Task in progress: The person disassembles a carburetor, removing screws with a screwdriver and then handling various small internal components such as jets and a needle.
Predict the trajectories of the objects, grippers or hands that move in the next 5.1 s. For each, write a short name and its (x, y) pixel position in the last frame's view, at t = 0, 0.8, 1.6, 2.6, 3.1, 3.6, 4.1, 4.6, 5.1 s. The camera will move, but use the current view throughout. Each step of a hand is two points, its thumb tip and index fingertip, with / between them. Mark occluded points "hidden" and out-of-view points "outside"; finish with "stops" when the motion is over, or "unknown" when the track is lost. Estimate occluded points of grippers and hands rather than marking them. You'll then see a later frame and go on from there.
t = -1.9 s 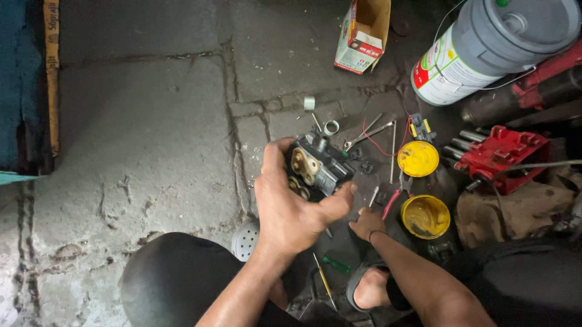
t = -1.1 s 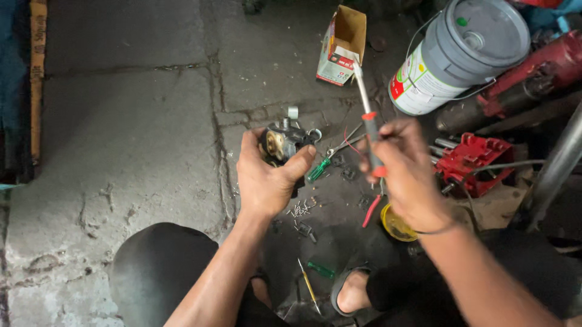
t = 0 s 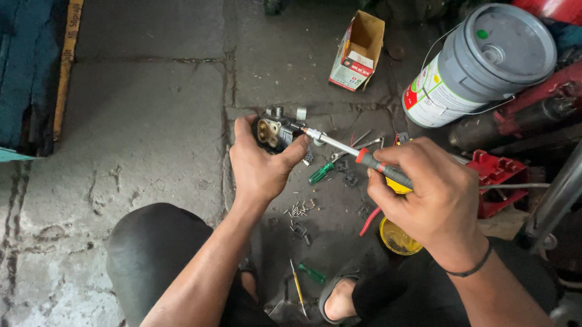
black and silver carburetor body: (277, 134) (266, 135) stops
red and grey handled screwdriver: (362, 156) (348, 162) (348, 160) (348, 158) (346, 163) (348, 165) (350, 165) (349, 161) (348, 159)
left hand: (304, 138)/(262, 122) (292, 141)/(247, 121) (292, 142)/(244, 118) (294, 141)/(243, 118) (293, 142)/(247, 121) stops
right hand: (375, 168)/(384, 156) (358, 173)/(365, 156) (359, 167)/(364, 155) (355, 172)/(368, 156) (348, 179)/(364, 160) (350, 174)/(359, 159) (356, 170)/(358, 164) (351, 170)/(360, 158) (350, 171)/(358, 154)

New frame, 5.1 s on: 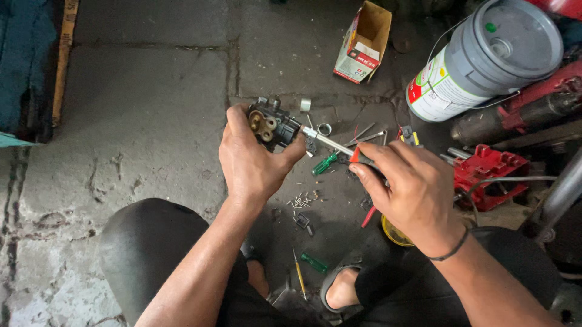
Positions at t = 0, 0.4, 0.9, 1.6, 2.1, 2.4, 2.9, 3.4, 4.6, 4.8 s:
black and silver carburetor body: (272, 125) (274, 125) (275, 125) (264, 119) (275, 149) (274, 148) (271, 142) (271, 128) (265, 124) (266, 125)
red and grey handled screwdriver: (356, 155) (355, 159) (354, 162) (361, 162) (348, 163) (347, 163) (345, 161) (347, 164) (342, 160) (342, 162)
left hand: (300, 136)/(254, 114) (302, 138)/(255, 110) (301, 137)/(251, 109) (287, 120)/(248, 110) (269, 117)/(274, 124) (278, 120)/(260, 118) (288, 125)/(261, 120) (298, 132)/(257, 119) (294, 128)/(250, 114) (294, 128)/(249, 114)
right hand: (356, 167)/(365, 151) (353, 170)/(365, 154) (354, 175)/(364, 159) (364, 172)/(358, 157) (356, 177)/(355, 154) (356, 174)/(356, 154) (358, 174)/(347, 160) (354, 173)/(351, 154) (345, 175)/(363, 151) (350, 178)/(363, 161)

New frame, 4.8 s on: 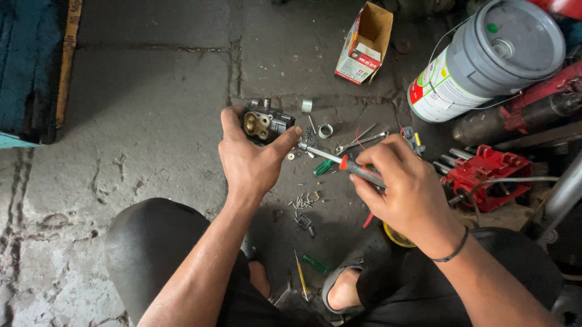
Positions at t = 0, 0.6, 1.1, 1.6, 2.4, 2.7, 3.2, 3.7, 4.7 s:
right hand: (352, 179)/(364, 162) (356, 175)/(365, 157) (360, 178)/(372, 147) (361, 178)/(372, 146) (365, 175)/(373, 146) (370, 162)/(366, 150) (366, 174)/(366, 156) (358, 181)/(365, 168) (353, 178)/(357, 166)

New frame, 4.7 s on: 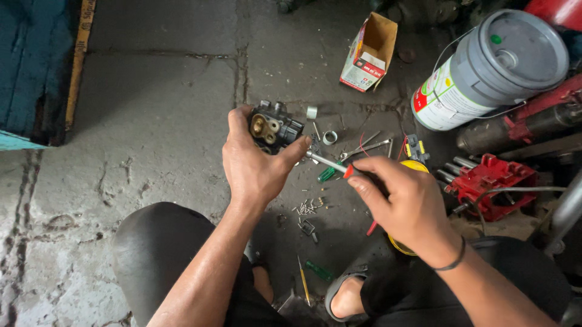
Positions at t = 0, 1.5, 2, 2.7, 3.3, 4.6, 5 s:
red and grey handled screwdriver: (349, 171) (344, 178) (343, 175) (371, 163) (359, 161) (354, 170) (355, 178)
left hand: (306, 140)/(256, 114) (305, 143)/(254, 111) (305, 143)/(255, 111) (294, 130)/(250, 114) (305, 146)/(258, 120) stops
right hand: (356, 181)/(360, 169) (339, 184)/(344, 176) (337, 187)/(345, 171) (361, 174)/(369, 157) (358, 170)/(361, 146) (350, 174)/(358, 169) (357, 168)/(347, 188)

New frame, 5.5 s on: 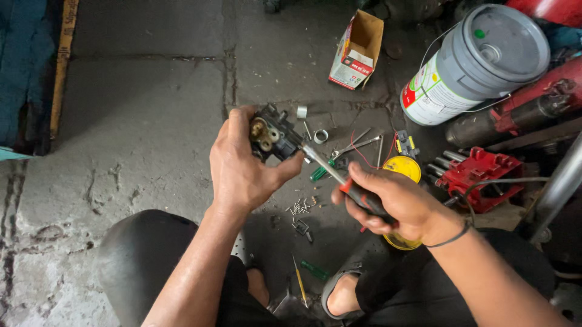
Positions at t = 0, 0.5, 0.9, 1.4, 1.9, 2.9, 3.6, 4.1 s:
black and silver carburetor body: (273, 134) (275, 141) (275, 138) (276, 146) (279, 146) (278, 150) (262, 161) (263, 158)
red and grey handled screwdriver: (346, 185) (349, 184) (356, 161) (356, 169) (350, 177) (348, 172) stops
left hand: (298, 154)/(256, 114) (298, 158)/(258, 119) (302, 156)/(252, 122) (297, 165)/(252, 129) (297, 165)/(258, 129) (253, 113)/(268, 119) (231, 106)/(258, 134) (233, 105)/(245, 129)
right hand: (351, 170)/(341, 192) (348, 174)/(345, 203) (340, 170)/(358, 160) (338, 171)/(366, 179) (346, 177)/(360, 199) (344, 172)/(360, 180) (350, 185)/(355, 161) (345, 186)/(347, 162)

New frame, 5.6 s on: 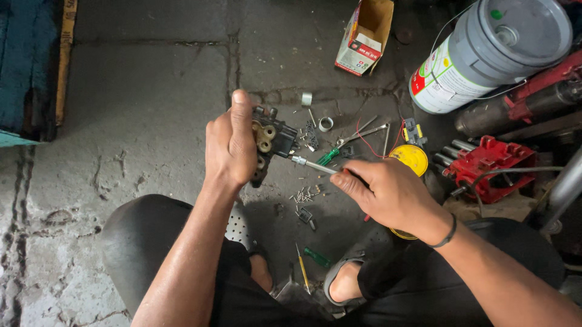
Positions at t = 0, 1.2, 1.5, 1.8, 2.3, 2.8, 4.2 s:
black and silver carburetor body: (270, 144) (269, 139) (254, 137) (263, 138) (264, 121) (260, 129) (261, 124)
red and grey handled screwdriver: (343, 175) (340, 186) (365, 162) (362, 155) (363, 141) (344, 207) (324, 201)
left hand: (236, 94)/(259, 111) (236, 106)/(263, 105) (205, 93)/(242, 105) (217, 98)/(254, 105) (230, 89)/(253, 90) (227, 100)/(247, 102) (231, 97)/(255, 100)
right hand: (333, 179)/(346, 186) (343, 178)/(340, 212) (364, 166)/(361, 175) (357, 163)/(350, 168) (350, 148)/(356, 147) (340, 210)/(341, 208) (324, 189)/(323, 181)

